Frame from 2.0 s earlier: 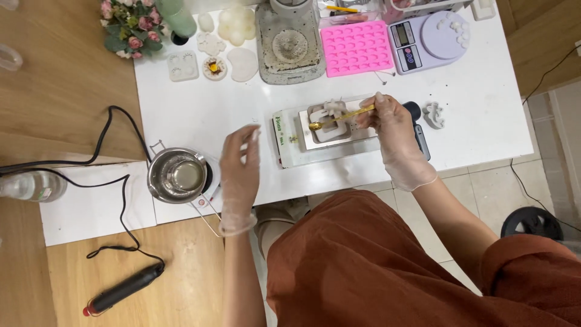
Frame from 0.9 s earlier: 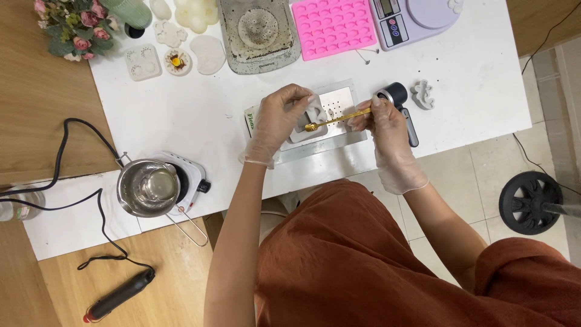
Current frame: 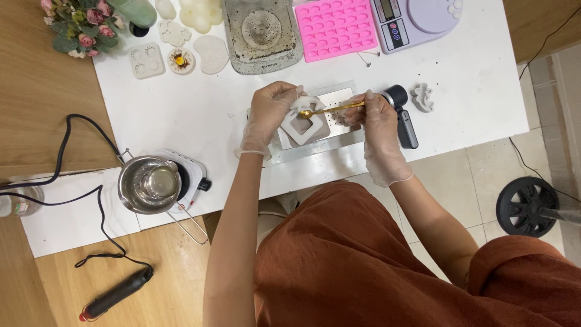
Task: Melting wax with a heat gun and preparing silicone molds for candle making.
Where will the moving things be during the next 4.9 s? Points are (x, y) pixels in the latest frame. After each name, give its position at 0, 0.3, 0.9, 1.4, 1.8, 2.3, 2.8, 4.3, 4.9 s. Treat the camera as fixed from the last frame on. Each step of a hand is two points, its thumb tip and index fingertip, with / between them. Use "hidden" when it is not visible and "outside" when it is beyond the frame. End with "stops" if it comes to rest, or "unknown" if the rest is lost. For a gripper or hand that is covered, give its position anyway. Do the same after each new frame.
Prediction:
long gold spoon: (334, 108) (334, 107) (334, 104) (333, 103) (334, 105) (349, 114) (214, 134) (193, 112) (344, 121)
left hand: (300, 90)/(301, 93) (299, 90)/(300, 93) (298, 89)/(300, 93) (299, 88)/(300, 92) (299, 88)/(300, 92) (299, 92)/(301, 94) (302, 96)/(303, 98) (299, 96)/(291, 86) (301, 94)/(304, 97)
right hand: (370, 91)/(353, 104) (369, 89)/(351, 102) (362, 88)/(348, 99) (357, 93)/(346, 98) (359, 93)/(349, 99) (376, 104)/(366, 107) (247, 107)/(237, 112) (221, 68)/(214, 83) (377, 106)/(359, 111)

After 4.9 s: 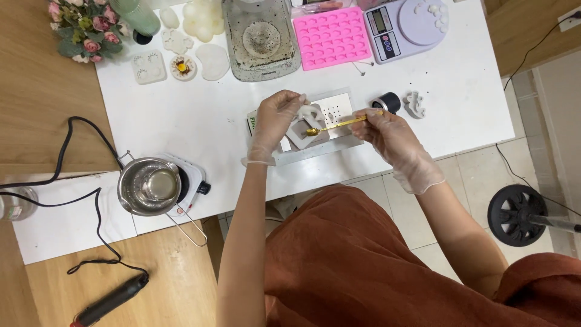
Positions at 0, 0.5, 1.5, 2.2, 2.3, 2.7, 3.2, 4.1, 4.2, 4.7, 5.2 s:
long gold spoon: (343, 124) (340, 116) (335, 118) (250, 115) (203, 137) (151, 196) (162, 175) stops
white square frame candle with flower ornament: (305, 127) (305, 128) (304, 130) (310, 137) (307, 137) (295, 135) (295, 135) (296, 128) stops
left hand: (302, 99)/(304, 103) (302, 99)/(305, 102) (303, 100)/(305, 103) (305, 112)/(303, 106) (306, 113)/(302, 107) (297, 136)/(281, 115) (308, 151)/(274, 115) (303, 146)/(273, 117) stops
right hand: (373, 111)/(356, 116) (368, 104)/(350, 110) (362, 105)/(348, 114) (281, 106)/(270, 111) (209, 133)/(205, 135) (143, 182)/(145, 187) (177, 165)/(172, 140) (298, 112)/(296, 106) (297, 111)/(296, 106) (300, 115)/(300, 110) (300, 116)/(298, 111)

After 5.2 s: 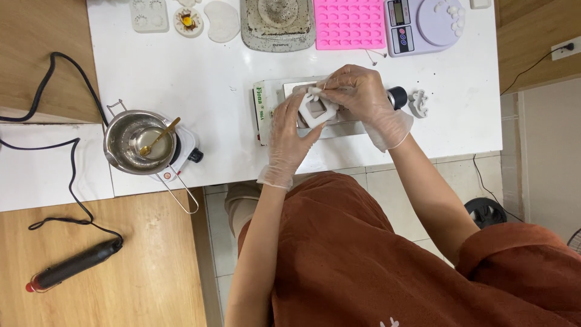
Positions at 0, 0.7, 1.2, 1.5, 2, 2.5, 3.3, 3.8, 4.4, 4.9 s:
left hand: (323, 126)/(301, 91) (321, 126)/(301, 90) (319, 104)/(305, 77) (323, 108)/(304, 78) (312, 106)/(298, 110) (311, 97)/(303, 101) (309, 97)/(310, 88) (307, 97)/(309, 89) (307, 104)/(307, 94) (304, 102)/(308, 94)

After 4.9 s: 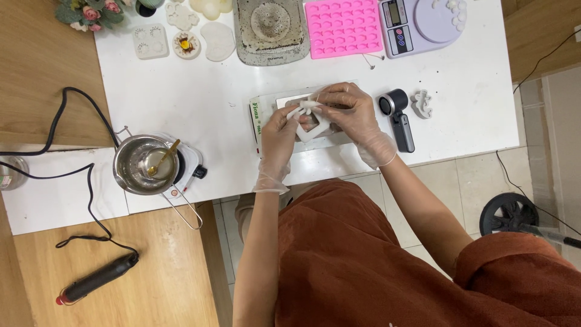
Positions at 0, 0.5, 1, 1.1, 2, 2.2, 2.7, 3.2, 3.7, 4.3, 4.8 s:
white square frame candle with flower ornament: (309, 120) (310, 125) (307, 125) (308, 125) (314, 151) (325, 173) (349, 239) (353, 248) (351, 246) (356, 258) (367, 269)
left hand: (296, 117)/(300, 108) (295, 121)/(302, 113) (308, 118)/(306, 112) (311, 121)/(306, 114) (321, 154)/(307, 138) (336, 186)/(316, 162) (364, 272)/(348, 226) (367, 288)/(342, 237) (370, 285)/(346, 234) (375, 300)/(348, 246) (377, 276)/(358, 260)
right hand: (320, 111)/(319, 97) (326, 110)/(317, 102) (321, 122)/(318, 108) (322, 124)/(319, 109) (332, 163)/(334, 136) (346, 188)/(350, 158) (388, 254)/(388, 214) (387, 263)/(392, 228) (386, 262)/(389, 224) (413, 267)/(394, 244) (419, 270)/(399, 247)

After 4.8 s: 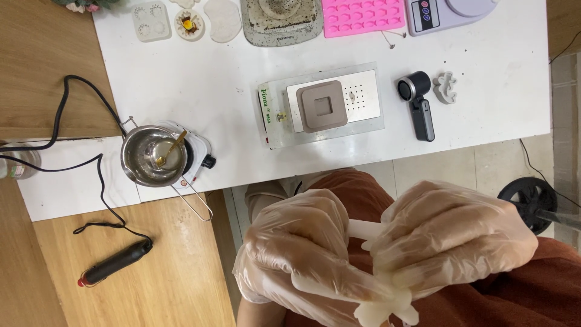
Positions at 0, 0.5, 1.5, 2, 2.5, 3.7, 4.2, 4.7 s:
white square frame candle with flower ornament: (374, 283) (361, 255) (331, 120) (333, 111) (328, 109) (319, 103) (293, 114) (318, 104)
left hand: (385, 294)/(365, 276) (374, 295)/(352, 244) (330, 124)/(313, 100) (336, 135)/(307, 97) (336, 136)/(303, 97) (327, 126)/(295, 90) (305, 132)/(273, 101) (327, 130)/(297, 95)
right hand: (432, 285)/(411, 260) (402, 263)/(400, 229) (353, 109)/(344, 100) (344, 93)/(337, 92) (345, 92)/(337, 89) (366, 83)/(355, 87) (371, 83)/(360, 86) (381, 85)/(369, 86)

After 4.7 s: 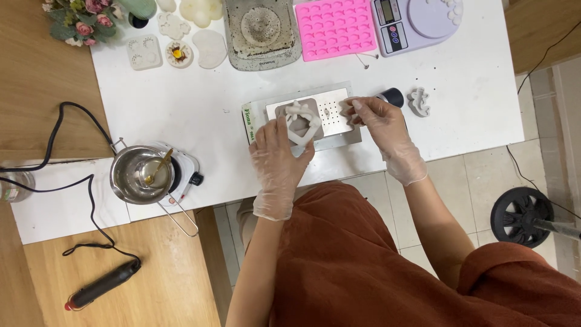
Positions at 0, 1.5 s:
left hand: (311, 146)/(281, 116) (312, 146)/(268, 122)
right hand: (353, 103)/(344, 105) (329, 108)/(322, 101)

